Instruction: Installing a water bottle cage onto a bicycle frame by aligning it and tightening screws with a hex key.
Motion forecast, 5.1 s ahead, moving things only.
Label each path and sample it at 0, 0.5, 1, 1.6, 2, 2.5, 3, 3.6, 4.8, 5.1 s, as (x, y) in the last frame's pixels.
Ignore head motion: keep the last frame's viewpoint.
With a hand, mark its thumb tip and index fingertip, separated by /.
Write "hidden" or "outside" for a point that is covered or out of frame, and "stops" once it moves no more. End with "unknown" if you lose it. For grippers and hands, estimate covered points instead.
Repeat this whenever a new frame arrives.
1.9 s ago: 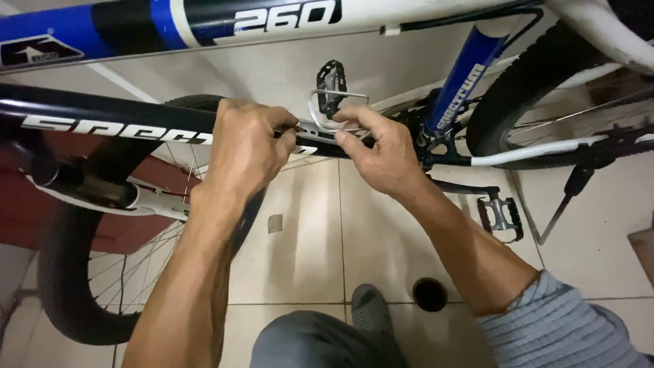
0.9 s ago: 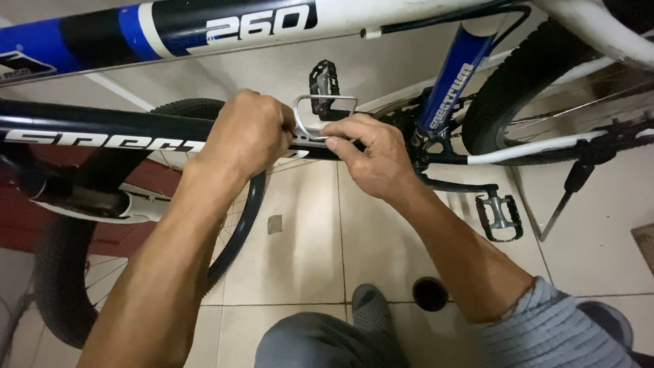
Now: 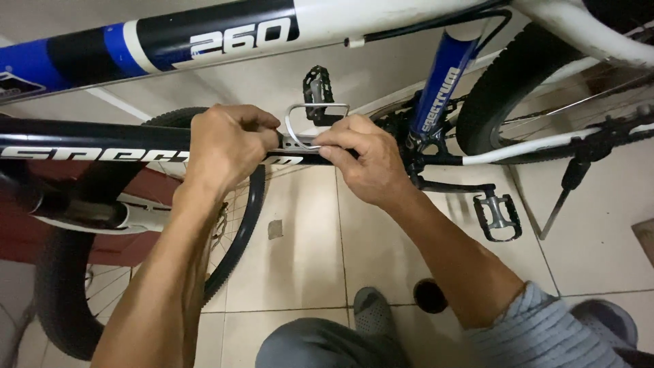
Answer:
small dark screw: hidden (242, 136) (256, 138) (258, 123) (250, 134) hidden hidden hidden hidden hidden
left hand: (278, 136)/(278, 129) (258, 135)/(265, 129) (267, 137)/(275, 130) (254, 129)/(256, 120) (251, 139)/(252, 131) (274, 143)/(278, 137) (278, 141)/(281, 142) (280, 142)/(285, 141) (286, 142)/(289, 138) (282, 141)/(282, 137)

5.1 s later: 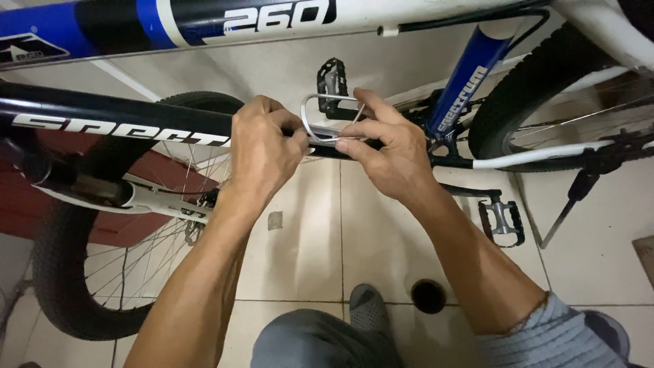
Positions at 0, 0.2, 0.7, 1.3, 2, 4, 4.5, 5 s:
right hand: (339, 143)/(338, 131) (340, 142)/(338, 132) (339, 143)/(340, 134) (339, 144)/(339, 133) (340, 144)/(341, 134) outside outside outside

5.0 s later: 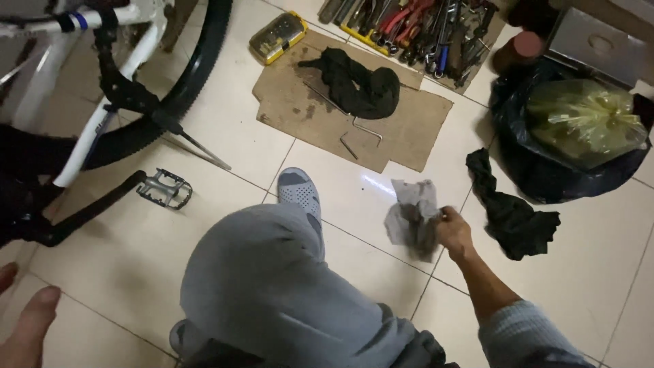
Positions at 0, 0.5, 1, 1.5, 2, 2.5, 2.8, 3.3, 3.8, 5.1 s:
light grey rag: (413, 217) (351, 181) (201, 268) (181, 304) (166, 330) (155, 350) hidden hidden hidden hidden
small hex key: hidden hidden hidden hidden hidden hidden hidden hidden (184, 237) outside
left hand: (62, 285)/(17, 270) (274, 197)/(265, 168) (209, 233)/(244, 238) (72, 259)/(100, 223) outside outside outside outside outside outside
right hand: (437, 214)/(434, 215) (379, 182)/(372, 151) (313, 189)/(311, 158) unknown

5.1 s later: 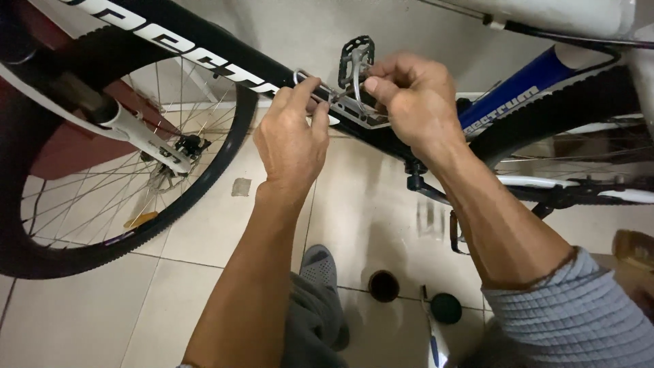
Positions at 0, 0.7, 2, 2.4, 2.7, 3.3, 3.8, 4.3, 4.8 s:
left hand: (322, 103)/(317, 82) (324, 103)/(320, 85) (318, 99)/(317, 81) (320, 99)/(317, 80) (320, 100)/(318, 81) (323, 101)/(318, 82) (333, 105)/(334, 90) (338, 100)/(335, 94) (337, 100)/(336, 93)
right hand: (366, 80)/(367, 79) (374, 87)/(371, 82) (370, 83)/(373, 86) (368, 81)/(368, 81) (367, 79)/(367, 79) (364, 85)/(365, 85) (358, 84)/(365, 90) (363, 80)/(365, 74) (360, 91)/(373, 109)

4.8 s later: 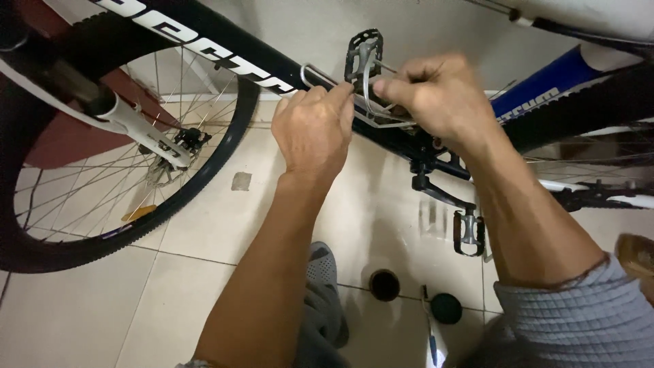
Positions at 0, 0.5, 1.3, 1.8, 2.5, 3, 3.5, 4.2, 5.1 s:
left hand: (349, 93)/(348, 86) (351, 89)/(350, 86) (340, 99)/(309, 48) (336, 99)/(309, 52) (358, 92)/(358, 82) (356, 99)/(346, 78) (354, 104)/(348, 80) (361, 93)/(361, 81) (360, 95)/(365, 82)
right hand: (374, 84)/(388, 103) (377, 95)/(376, 86) (382, 65)/(385, 65) (389, 77)/(394, 87) (382, 76)/(389, 88) (379, 66)/(392, 88) (385, 72)/(389, 69) (385, 76)/(393, 101) (395, 72)/(402, 94)

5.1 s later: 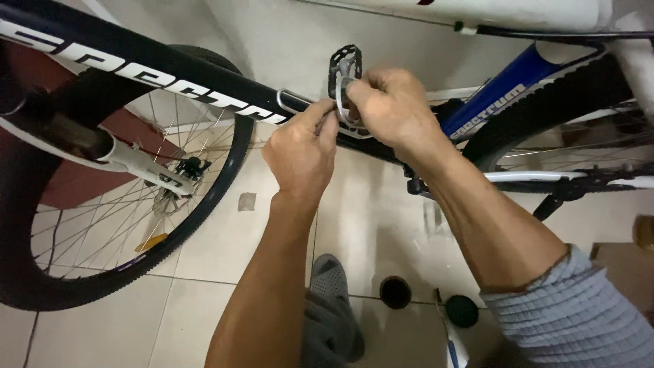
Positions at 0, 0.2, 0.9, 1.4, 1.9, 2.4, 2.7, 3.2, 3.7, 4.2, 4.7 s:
left hand: (329, 115)/(333, 102) (331, 112)/(333, 103) (326, 113)/(334, 103) (329, 115)/(332, 104) (341, 116)/(345, 116) (343, 112)/(345, 124) (343, 110)/(344, 118) (342, 112)/(344, 119) (343, 110)/(343, 119) (341, 108)/(345, 119) (338, 105)/(350, 111)
right hand: (355, 92)/(364, 111) (353, 91)/(353, 83) (352, 119)/(350, 103) (343, 95)/(350, 105) (342, 89)/(354, 106) (347, 95)/(345, 101) (350, 97)/(344, 92) (357, 95)/(345, 98) (353, 96)/(346, 97) (354, 95)/(352, 100) (350, 91)/(351, 83)

